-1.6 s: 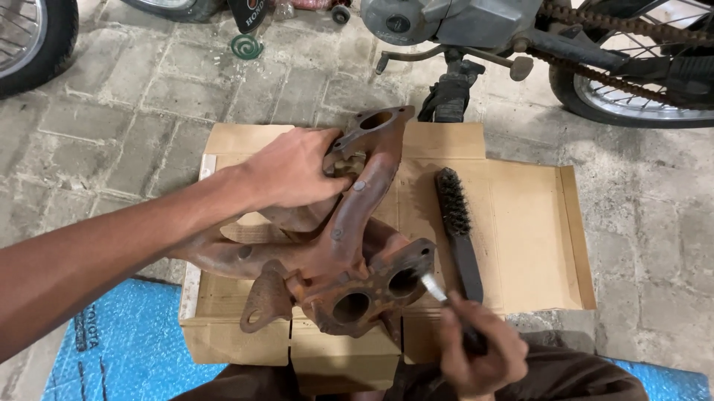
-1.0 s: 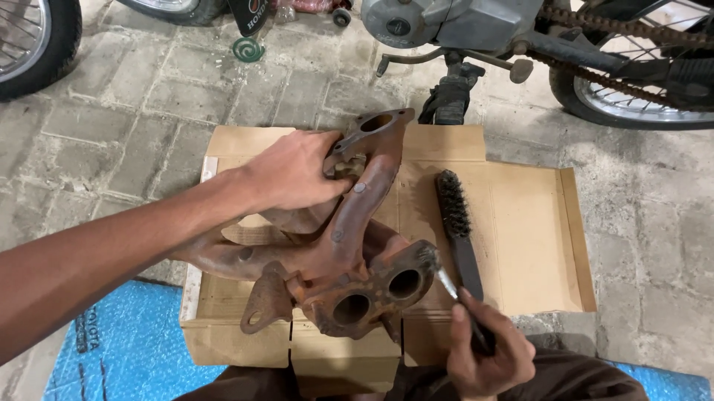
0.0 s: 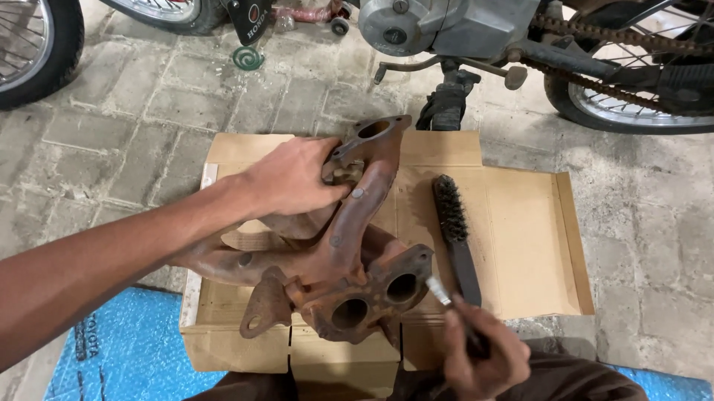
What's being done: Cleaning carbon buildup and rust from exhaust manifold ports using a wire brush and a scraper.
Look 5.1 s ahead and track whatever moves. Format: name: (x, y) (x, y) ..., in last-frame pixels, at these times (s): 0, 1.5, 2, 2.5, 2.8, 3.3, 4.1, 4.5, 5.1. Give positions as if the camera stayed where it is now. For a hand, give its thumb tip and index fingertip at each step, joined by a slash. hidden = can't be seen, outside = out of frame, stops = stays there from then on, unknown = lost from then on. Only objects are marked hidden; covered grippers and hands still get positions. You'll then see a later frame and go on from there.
small wire brush with black handle: (453, 307) (436, 316) (443, 315) (452, 310) (438, 316) (450, 313) (449, 312) (427, 322) (443, 312)
right hand: (452, 319)/(464, 318) (439, 323)/(444, 316) (442, 325)/(445, 323) (448, 322)/(468, 320) (440, 323)/(446, 318) (449, 323)/(459, 317) (446, 329)/(460, 323) (438, 329)/(449, 324) (445, 320)/(455, 317)

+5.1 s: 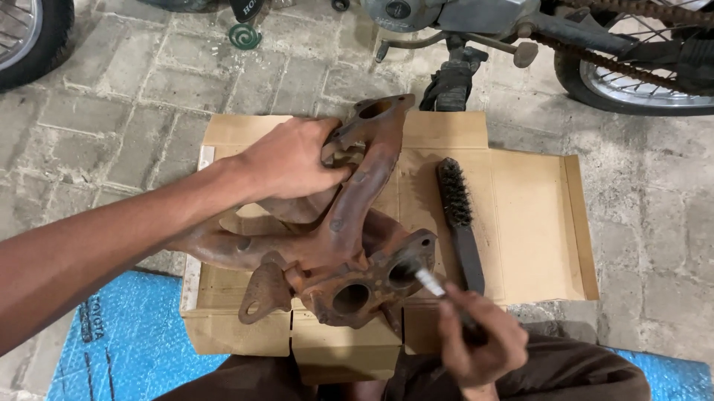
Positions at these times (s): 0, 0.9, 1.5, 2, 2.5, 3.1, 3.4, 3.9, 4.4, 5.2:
small wire brush with black handle: (446, 299) (462, 292) (459, 293) (459, 293) (444, 301) (453, 296) (451, 296) (422, 309) (425, 311) (439, 305)
right hand: (448, 307)/(458, 304) (456, 307)/(479, 304) (450, 309)/(464, 305) (455, 306)/(472, 304) (450, 312)/(460, 309) (452, 306)/(459, 301) (450, 306)/(458, 299) (433, 314)/(444, 308) (426, 316)/(433, 308) (438, 313)/(443, 304)

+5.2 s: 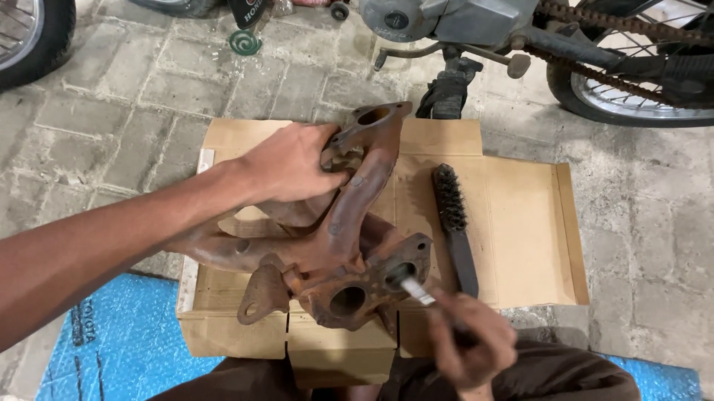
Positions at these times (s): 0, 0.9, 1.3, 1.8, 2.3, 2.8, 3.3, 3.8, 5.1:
small wire brush with black handle: (435, 307) (415, 316) (454, 296) (434, 307) (418, 313) (436, 307) (463, 289) (414, 315) (453, 296)
right hand: (435, 315)/(439, 306) (430, 321)/(434, 313) (446, 312)/(459, 307) (438, 312)/(447, 307) (434, 319)/(440, 310) (437, 320)/(443, 313) (457, 306)/(472, 302) (430, 316)/(440, 312) (440, 308)/(454, 302)

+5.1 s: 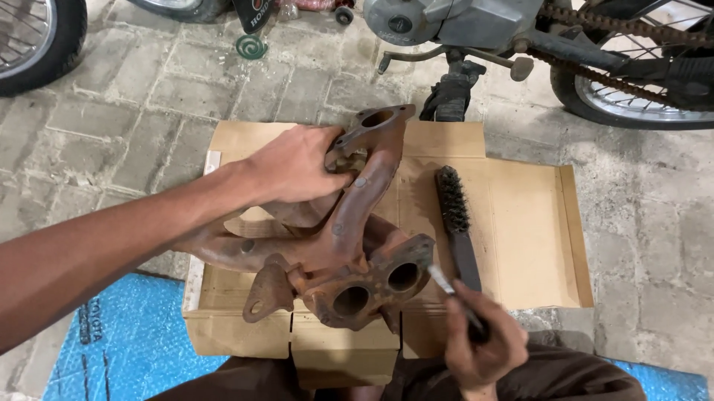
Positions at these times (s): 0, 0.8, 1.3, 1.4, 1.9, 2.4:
small wire brush with black handle: (455, 296) (442, 299) (408, 312) (442, 298) (409, 312) (455, 308)
left hand: (339, 176)/(335, 160) (338, 176)/(335, 160) (338, 175)/(339, 148) (339, 174)/(341, 149) (339, 175)/(338, 153) (339, 175)/(345, 149)
right hand: (442, 308)/(456, 302) (438, 308)/(451, 303) (420, 315)/(424, 306) (438, 307)/(457, 300) (419, 313)/(420, 308) (443, 310)/(447, 305)

